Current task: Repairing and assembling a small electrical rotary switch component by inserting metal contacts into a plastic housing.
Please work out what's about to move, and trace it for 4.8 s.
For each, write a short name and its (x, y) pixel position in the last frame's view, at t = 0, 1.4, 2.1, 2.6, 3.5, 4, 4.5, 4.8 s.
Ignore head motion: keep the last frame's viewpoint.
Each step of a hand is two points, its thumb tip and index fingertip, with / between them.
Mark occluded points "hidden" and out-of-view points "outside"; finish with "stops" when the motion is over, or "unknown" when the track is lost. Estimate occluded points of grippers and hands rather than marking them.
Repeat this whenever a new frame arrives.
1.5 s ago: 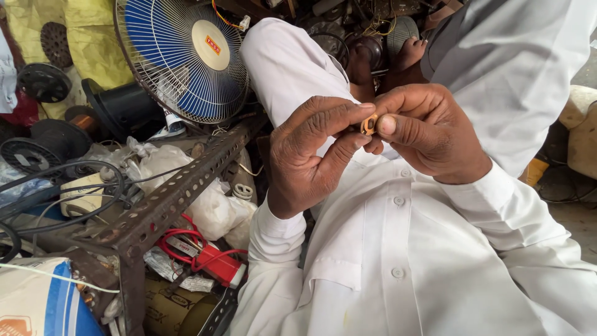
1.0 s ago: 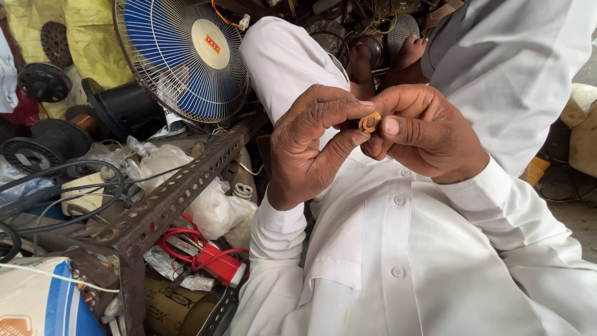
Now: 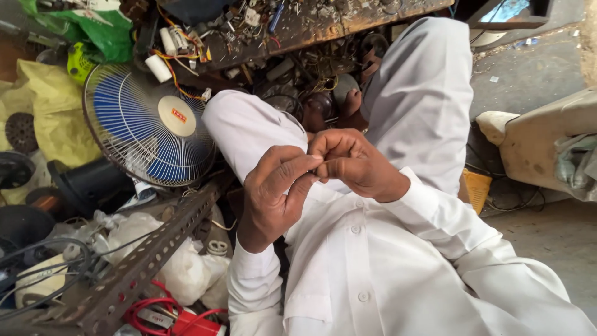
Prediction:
small round orange-brown plastic switch part: (315, 169) hidden hidden hidden hidden (314, 105) (282, 147) (288, 149)
left hand: (318, 173)/(317, 154) outside outside outside (377, 29)/(381, 22) (302, 103)/(306, 93) (268, 155)/(255, 138) (276, 150)/(273, 139)
right hand: (324, 171)/(319, 167) (322, 83)/(328, 70) (332, 98)/(341, 76) (326, 100)/(338, 74) (332, 88)/(333, 82) (322, 105)/(316, 93) (298, 148)/(288, 138) (301, 152)/(292, 141)

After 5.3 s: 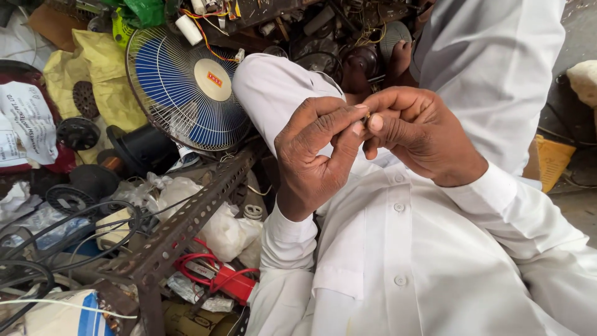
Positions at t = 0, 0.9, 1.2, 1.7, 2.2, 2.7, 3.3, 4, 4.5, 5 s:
small round orange-brown plastic switch part: (366, 119) (358, 75) (355, 47) outside outside hidden hidden hidden (380, 12) (386, 14)
left hand: (359, 122)/(362, 106) (351, 70)/(347, 62) (345, 42)/(345, 27) outside outside outside outside (381, 8)/(379, 0) outside unknown
right hand: (379, 120)/(361, 114) (368, 80)/(363, 73) (364, 51)/(360, 44) outside outside outside outside (391, 4)/outside (391, 4)/(383, 0) (394, 8)/(388, 5)

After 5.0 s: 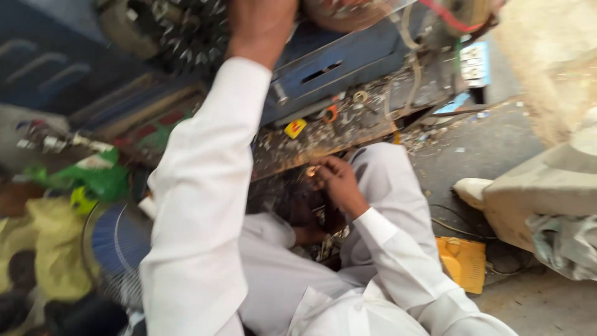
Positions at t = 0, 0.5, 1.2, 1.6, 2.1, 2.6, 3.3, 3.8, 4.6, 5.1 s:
small round orange-brown plastic switch part: (312, 171) (309, 183) (309, 186) (309, 182) (311, 174) (312, 174) (311, 182) (313, 185) (309, 173) (311, 174)
right hand: (316, 168)/(311, 164) (314, 175)/(307, 172) (312, 183)/(312, 185) (314, 180)/(314, 183) (317, 174)/(315, 174) (319, 176)/(315, 175) (316, 184)/(314, 184) (323, 180)/(320, 183) (314, 172)/(313, 172) (314, 172)/(314, 170)

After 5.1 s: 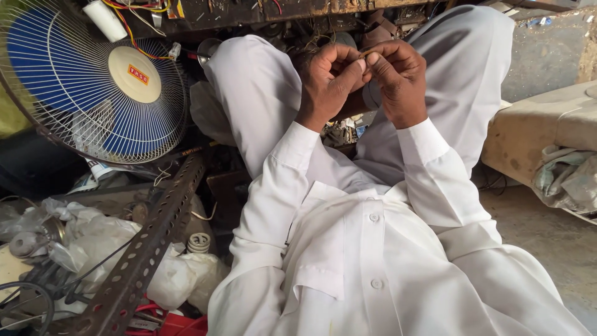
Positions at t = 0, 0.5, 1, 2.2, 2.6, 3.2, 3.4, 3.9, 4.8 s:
small round orange-brown plastic switch part: (366, 59) (362, 55) (366, 60) (363, 62) (360, 66) (382, 137) (373, 165) (367, 169) (357, 170)
left hand: (361, 61)/(359, 61) (358, 60)/(356, 63) (360, 65)/(358, 66) (360, 62)/(356, 69) (359, 70)/(356, 73) (380, 142)/(382, 129) (370, 170)/(365, 161) (362, 180)/(361, 179) (354, 163)/(346, 154)
right hand: (372, 57)/(373, 53) (369, 62)/(373, 53) (371, 62)/(372, 58) (368, 70)/(374, 60) (368, 71)/(367, 60) (393, 118)/(384, 113) (387, 164)/(375, 153) (379, 180)/(376, 168) (363, 162)/(367, 143)

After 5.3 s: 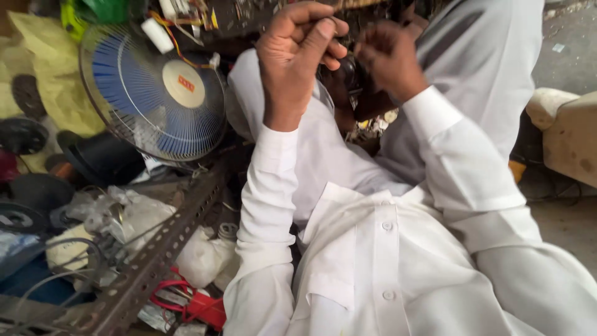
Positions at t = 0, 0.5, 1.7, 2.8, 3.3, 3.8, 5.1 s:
right hand: (357, 50)/(361, 48) (359, 60)/(359, 50) (360, 52)/(362, 39) (370, 87)/(369, 61) (366, 88)/(370, 72) (362, 101)/(364, 85) (347, 116)/(350, 96)

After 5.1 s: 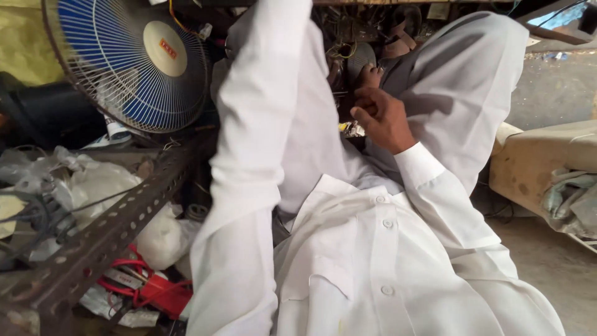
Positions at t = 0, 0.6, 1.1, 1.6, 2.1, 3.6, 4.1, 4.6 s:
blue-handled screwdriver: hidden hidden (437, 35) (516, 23) (509, 47) outside (529, 58) (507, 54)
right hand: (355, 111)/(360, 91) (361, 108)/(365, 92) (422, 21)/outside (492, 6)/outside (493, 40)/(505, 30) outside (582, 0)/outside outside

